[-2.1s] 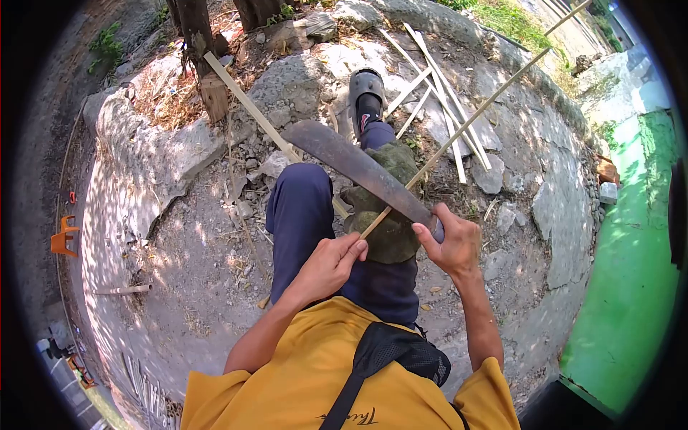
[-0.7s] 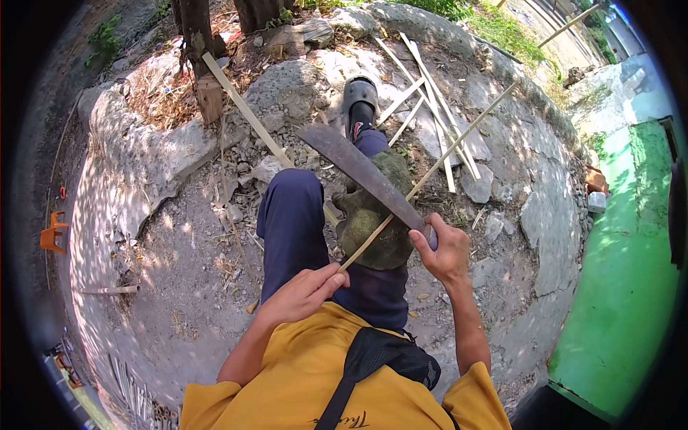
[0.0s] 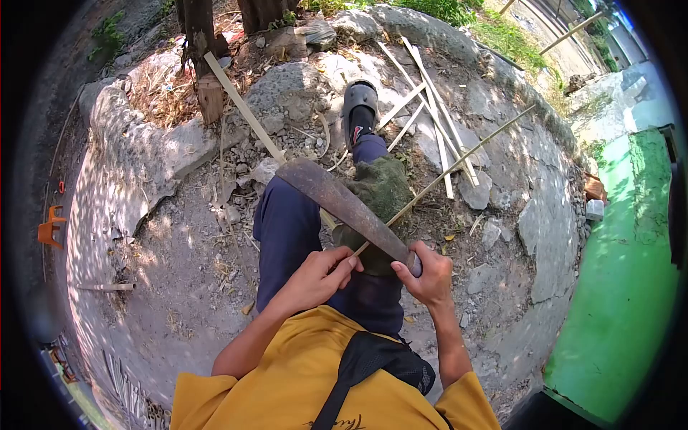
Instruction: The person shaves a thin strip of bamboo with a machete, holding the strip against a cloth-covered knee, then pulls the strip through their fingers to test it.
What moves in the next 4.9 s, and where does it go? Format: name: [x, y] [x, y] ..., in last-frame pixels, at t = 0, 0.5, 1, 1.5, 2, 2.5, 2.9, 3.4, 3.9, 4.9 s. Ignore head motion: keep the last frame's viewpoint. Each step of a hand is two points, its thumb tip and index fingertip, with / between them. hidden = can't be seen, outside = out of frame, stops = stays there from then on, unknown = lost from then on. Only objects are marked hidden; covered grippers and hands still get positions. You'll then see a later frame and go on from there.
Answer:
machete with wooden handle: [353, 212] [341, 216] [338, 214] [339, 203] [382, 171] [338, 209] [339, 201] [350, 186] [349, 204] [352, 191]
thin bamboo strip: [409, 206] [401, 217] [384, 228] [387, 221] [387, 229] [390, 220] [392, 213] stops
left hand: [355, 256]/[357, 268] [359, 248]/[362, 244] [360, 250]/[360, 246] [357, 251]/[359, 244] [360, 262]/[360, 266] [369, 245]/[372, 245] [370, 241]/[373, 243] [372, 244]/[370, 245] [372, 239]/[378, 236] [373, 245]/[370, 248]
right hand: [388, 261]/[410, 250] [382, 263]/[407, 252] [380, 259]/[406, 249] [376, 253]/[402, 250] [392, 231]/[408, 233] [381, 256]/[408, 247] [380, 250]/[408, 244] [378, 239]/[405, 243] [384, 246]/[407, 240] [377, 240]/[402, 246]

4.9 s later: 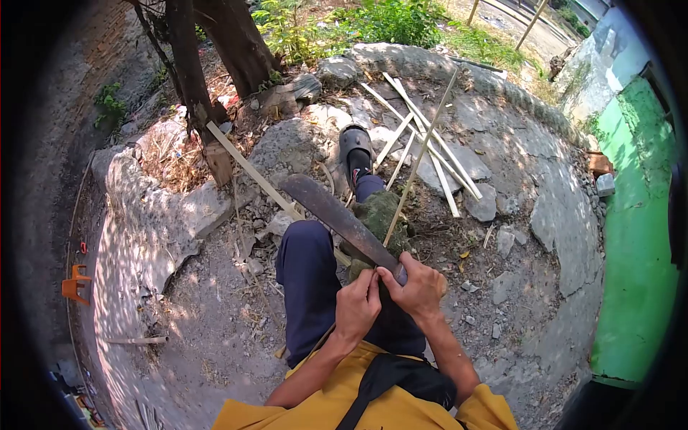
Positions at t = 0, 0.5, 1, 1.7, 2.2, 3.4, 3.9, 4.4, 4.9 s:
machete with wooden handle: [349, 228] [353, 230] [363, 213] [352, 225] [358, 220] [390, 230] [382, 235] [357, 240] [350, 239]
thin bamboo strip: [387, 239] [391, 237] [397, 237] [390, 244] [368, 277] [369, 280] [369, 279] [373, 247] [384, 239]
left hand: [375, 271]/[374, 274] [379, 272]/[375, 275] [380, 273]/[381, 276] [370, 280]/[371, 285] [350, 310]/[347, 311] [354, 299]/[356, 290] [351, 297]/[357, 291] [358, 277]/[356, 268] [367, 268]/[369, 266]
right hand: [378, 266]/[403, 268] [384, 266]/[408, 265] [388, 256]/[408, 260] [384, 264]/[409, 263] [385, 264]/[405, 262] [397, 270]/[416, 259] [392, 275]/[415, 260] [387, 273]/[408, 261] [385, 273]/[406, 263]

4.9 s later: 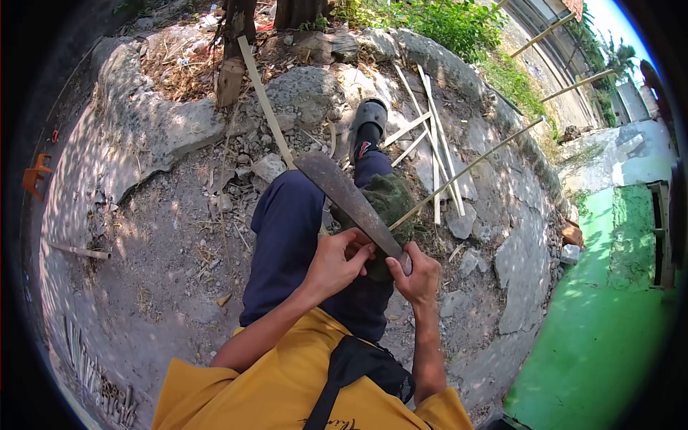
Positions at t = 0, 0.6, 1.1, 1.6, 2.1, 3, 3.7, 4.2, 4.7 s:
machete with wooden handle: [358, 210] [360, 205] [373, 197] [362, 206] [365, 200] [385, 195] [373, 201] [365, 202] [385, 193]
thin bamboo strip: [398, 223] [398, 221] [384, 235] [393, 227] [379, 241] [349, 267] [372, 247] [357, 254] [316, 293]
left hand: [372, 245]/[372, 244] [369, 246]/[364, 250] [366, 252]/[360, 255] [371, 243]/[367, 241] [368, 250]/[363, 251] [316, 293]/[312, 293] [368, 257]/[360, 274] [345, 270]/[335, 284] [303, 306]/[296, 317]
right hand: [384, 255]/[404, 252] [382, 252]/[403, 255] [387, 246]/[406, 252] [386, 253]/[405, 257] [389, 251]/[405, 249] [397, 245]/[413, 254] [391, 249]/[411, 255] [387, 250]/[407, 255] [398, 242]/[413, 251]

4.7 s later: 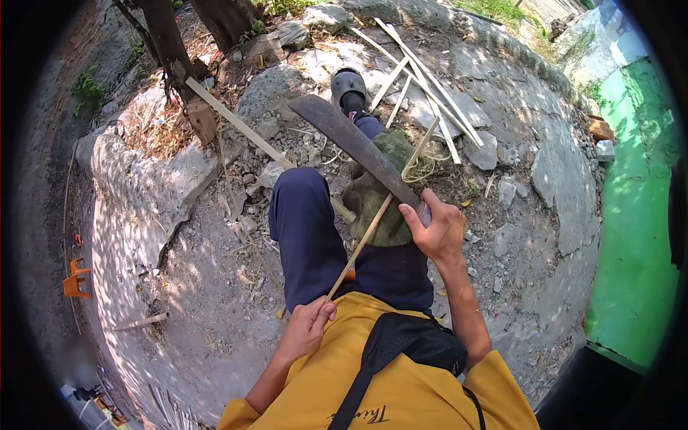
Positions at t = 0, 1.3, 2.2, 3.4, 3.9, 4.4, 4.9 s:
machete with wooden handle: [368, 157] [488, 167] [473, 229] [570, 188] [433, 161] [377, 167] [482, 180]
thin bamboo strip: [339, 282] [258, 227] [338, 193] [376, 217] [366, 204] [345, 229] [277, 205]
left hand: [329, 299]/[328, 311] [251, 241]/[252, 258] [328, 209]/[319, 212] [371, 223]/[370, 208] [366, 203]/[352, 192] [354, 228]/[341, 216] [266, 223]/[260, 221]
right hand: [399, 203]/[423, 206] [495, 181]/[470, 198] [456, 247]/[456, 254] [501, 216]/[509, 215] [421, 226]/[430, 226] [384, 233]/[401, 225] [458, 201]/[461, 207]

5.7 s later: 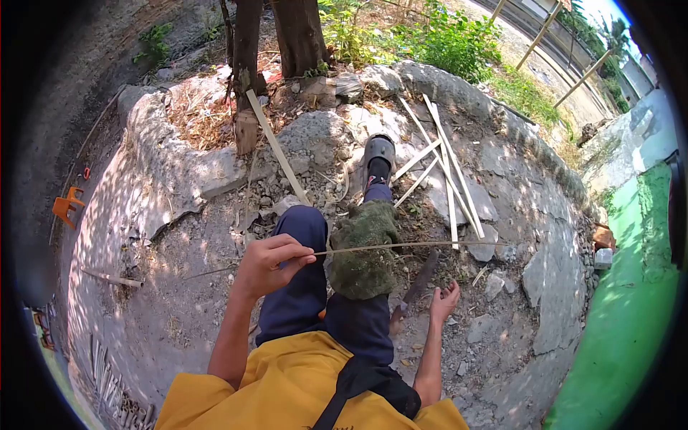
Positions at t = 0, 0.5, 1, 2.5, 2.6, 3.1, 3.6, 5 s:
thin bamboo strip: [339, 252] [327, 255] [349, 233] [387, 202] [373, 231] [365, 242] [361, 240] [315, 260]
left hand: [310, 256]/[310, 251] [319, 255]/[317, 244] [242, 219]/[232, 191] [251, 214]/[255, 222] [236, 214]/[238, 219] [251, 219]/[247, 217] [270, 211]/[267, 211] [318, 282]/[316, 249]
right hand: [437, 286]/[454, 279] [469, 263]/[469, 257] [472, 284]/[476, 282] [493, 286]/[490, 286] [498, 290]/[497, 292] [476, 282]/[477, 280] [444, 273]/[444, 271] [480, 279]/[481, 280]

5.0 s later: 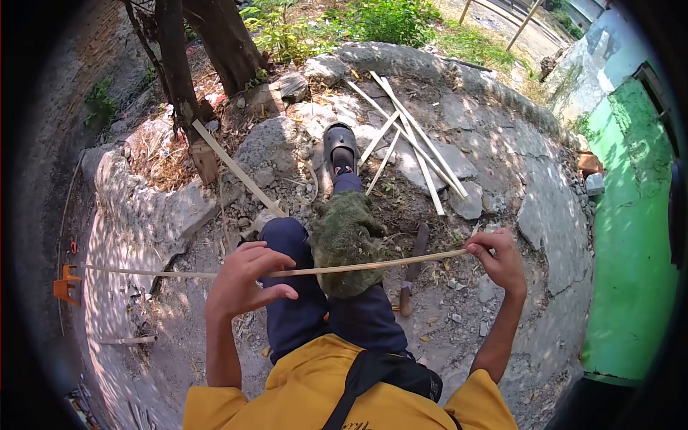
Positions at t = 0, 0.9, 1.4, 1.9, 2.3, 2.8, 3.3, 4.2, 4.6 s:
machete with wooden handle: [414, 267] [414, 267] [414, 268] [416, 265] [415, 264] [417, 265] [454, 260] [327, 240] [325, 242]
thin bamboo strip: [290, 273] [306, 264] [327, 254] [328, 247] [328, 254] [330, 243] [329, 254] [329, 265] [336, 256]
left hand: [298, 295]/[288, 262] [281, 276]/[275, 277] [316, 260]/[323, 256] [316, 254]/[327, 250] [322, 257]/[330, 251] [324, 251]/[329, 242] [326, 256]/[326, 242] [327, 273]/[318, 269] [317, 285]/[313, 293]
right hand: [467, 245]/[468, 245] [464, 224]/[471, 214] [394, 292]/[408, 288] [398, 290]/[417, 285] [398, 287]/[411, 287] [404, 282]/[411, 284] [451, 278]/[439, 285] [366, 285]/[376, 268] [365, 285]/[376, 268]

